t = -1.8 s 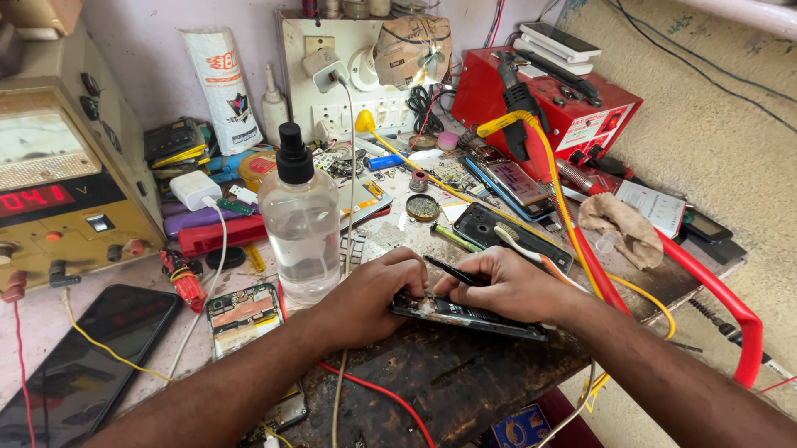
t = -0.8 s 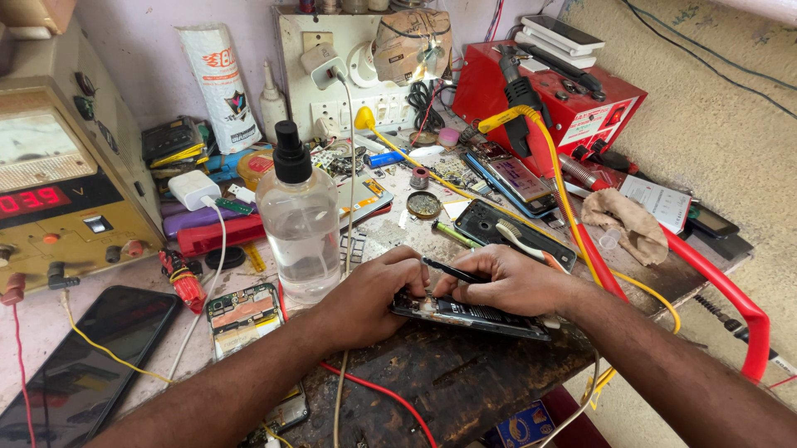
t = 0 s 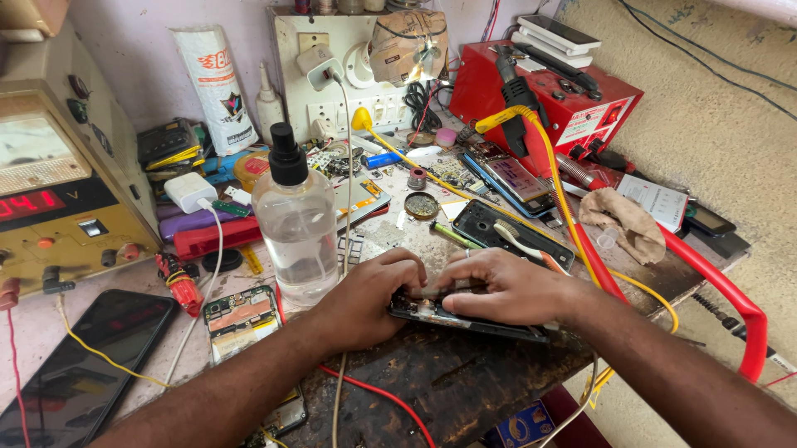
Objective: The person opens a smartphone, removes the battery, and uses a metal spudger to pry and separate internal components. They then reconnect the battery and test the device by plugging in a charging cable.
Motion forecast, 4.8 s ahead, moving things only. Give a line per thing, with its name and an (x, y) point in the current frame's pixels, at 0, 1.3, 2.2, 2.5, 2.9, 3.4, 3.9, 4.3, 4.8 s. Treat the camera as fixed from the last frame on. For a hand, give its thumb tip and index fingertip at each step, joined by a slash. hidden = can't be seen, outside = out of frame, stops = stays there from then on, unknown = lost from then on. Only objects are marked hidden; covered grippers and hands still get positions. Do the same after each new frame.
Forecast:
opened black smartphone: (468, 320) (473, 319) (474, 320) (474, 304) (464, 299) stops
black metal tweezers (prying tool): (458, 287) (488, 273) (492, 281) stops
off-white charging cable: (588, 389) (588, 389) (576, 400) (582, 400) (579, 394) (584, 396) (580, 403) (584, 406) (585, 408)
left hand: (409, 315)/(411, 293) (401, 324)/(442, 284) (411, 334)/(433, 312) (430, 314)/(430, 296) (428, 308)/(427, 286) stops
right hand: (452, 312)/(437, 298) (494, 283)/(487, 269) (547, 353)/(548, 317) (543, 327)/(541, 312) (535, 325)/(534, 308) (551, 315)/(538, 303) (545, 309)/(535, 314) stops

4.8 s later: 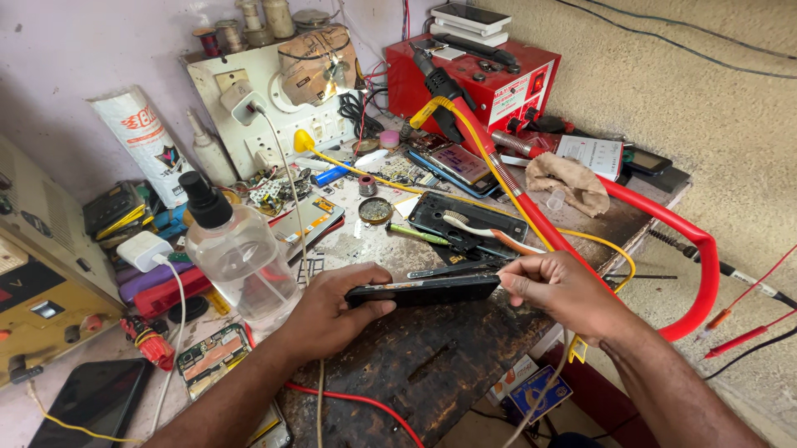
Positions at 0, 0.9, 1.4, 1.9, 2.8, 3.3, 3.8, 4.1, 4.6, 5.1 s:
opened black smartphone: (423, 290) (421, 292) (420, 286) (419, 286) (416, 286) (420, 292) (424, 301) (439, 299) stops
off-white charging cable: (558, 368) (568, 378) (560, 385) (556, 386) (550, 385) (545, 380) (543, 386) (532, 384) stops
left hand: (390, 307)/(387, 285) (391, 308)/(385, 288) (392, 304)/(386, 288) (391, 305)/(385, 288) (390, 305)/(383, 288) (393, 308)/(386, 287) (382, 312)/(388, 293) (364, 311)/(393, 292) stops
right hand: (503, 283)/(498, 289) (528, 282)/(513, 285) (506, 292)/(500, 278) (505, 295)/(501, 279) (506, 296)/(496, 279) (506, 301)/(491, 280) (502, 316)/(495, 296) (513, 314)/(508, 293) (524, 306)/(521, 286) (518, 305)/(509, 286)

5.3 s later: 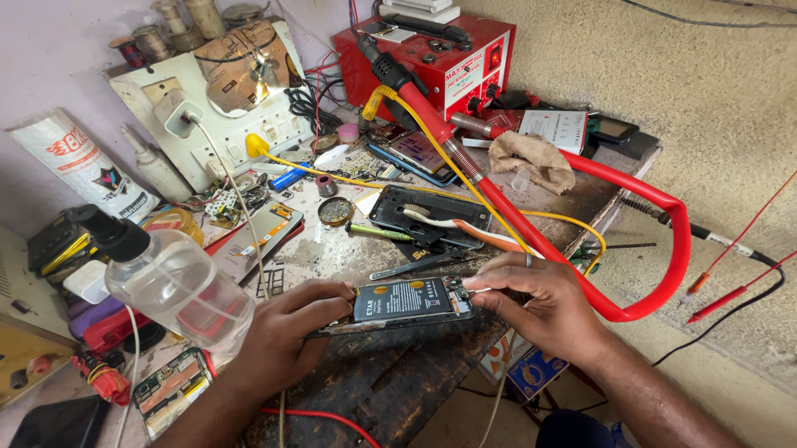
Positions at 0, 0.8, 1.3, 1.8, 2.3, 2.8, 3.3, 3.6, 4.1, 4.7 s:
opened black smartphone: (396, 304) (385, 312) (378, 305) (376, 303) (378, 304) (378, 305) (380, 308) (384, 316) (387, 317) (388, 311)
off-white charging cable: (502, 383) (505, 389) (496, 386) (524, 388) (523, 389) (531, 390) (533, 393) (522, 401) (515, 395) (506, 390)
left hand: (327, 325)/(346, 306) (340, 329)/(344, 308) (341, 322)/(342, 302) (340, 321)/(341, 301) (342, 323)/(341, 304) (341, 323)/(342, 304) (343, 325)/(345, 306) (348, 330)/(346, 310) stops
right hand: (478, 301)/(466, 284) (464, 329)/(458, 300) (455, 313)/(456, 294) (490, 297)/(489, 287) (485, 309)/(480, 289) (483, 310)/(478, 294) (480, 318)/(475, 299) (480, 324)/(477, 313) (481, 326)/(478, 284) (472, 312)/(466, 279)

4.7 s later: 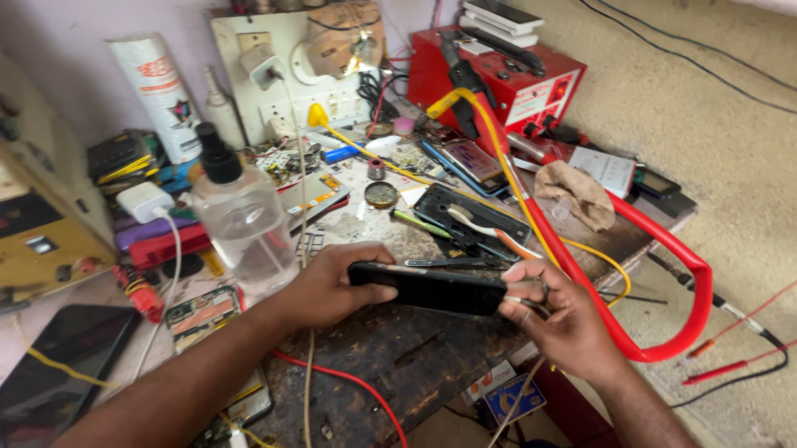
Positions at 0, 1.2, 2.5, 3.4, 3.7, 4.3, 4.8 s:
opened black smartphone: (430, 289) (424, 280) stops
off-white charging cable: (524, 388) (535, 364) (541, 349) stops
right hand: (506, 311)/(508, 279) (499, 289)/(495, 270) (488, 285)/(480, 252) (488, 282)/(487, 271) stops

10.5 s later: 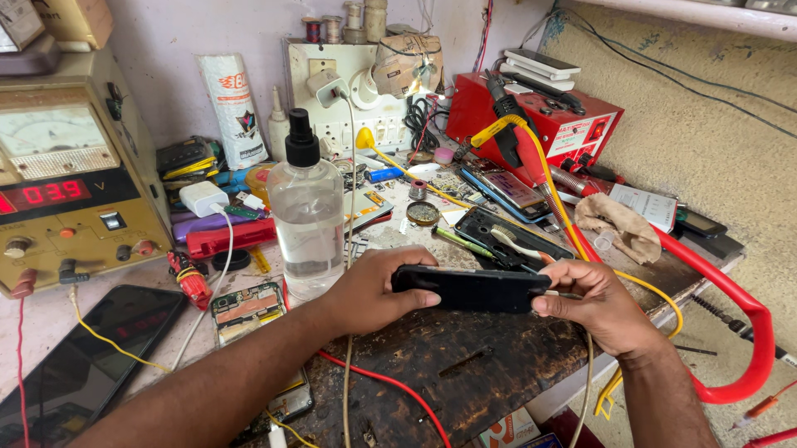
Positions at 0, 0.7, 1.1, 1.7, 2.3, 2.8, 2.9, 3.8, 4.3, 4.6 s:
opened black smartphone: (471, 289) (473, 289) (453, 287) (452, 245) (450, 248) stops
off-white charging cable: (589, 372) (590, 373) (552, 371) (546, 371) stops
left hand: (433, 301)/(431, 279) (417, 285)/(438, 283) (387, 273)/(424, 253) (410, 261)/(369, 182) (418, 265)/(384, 179) (419, 265)/(388, 182) stops
right hand: (538, 306)/(539, 283) (537, 298)/(512, 270) (513, 332)/(507, 296) (491, 303)/(494, 266) (489, 308)/(493, 271) stops

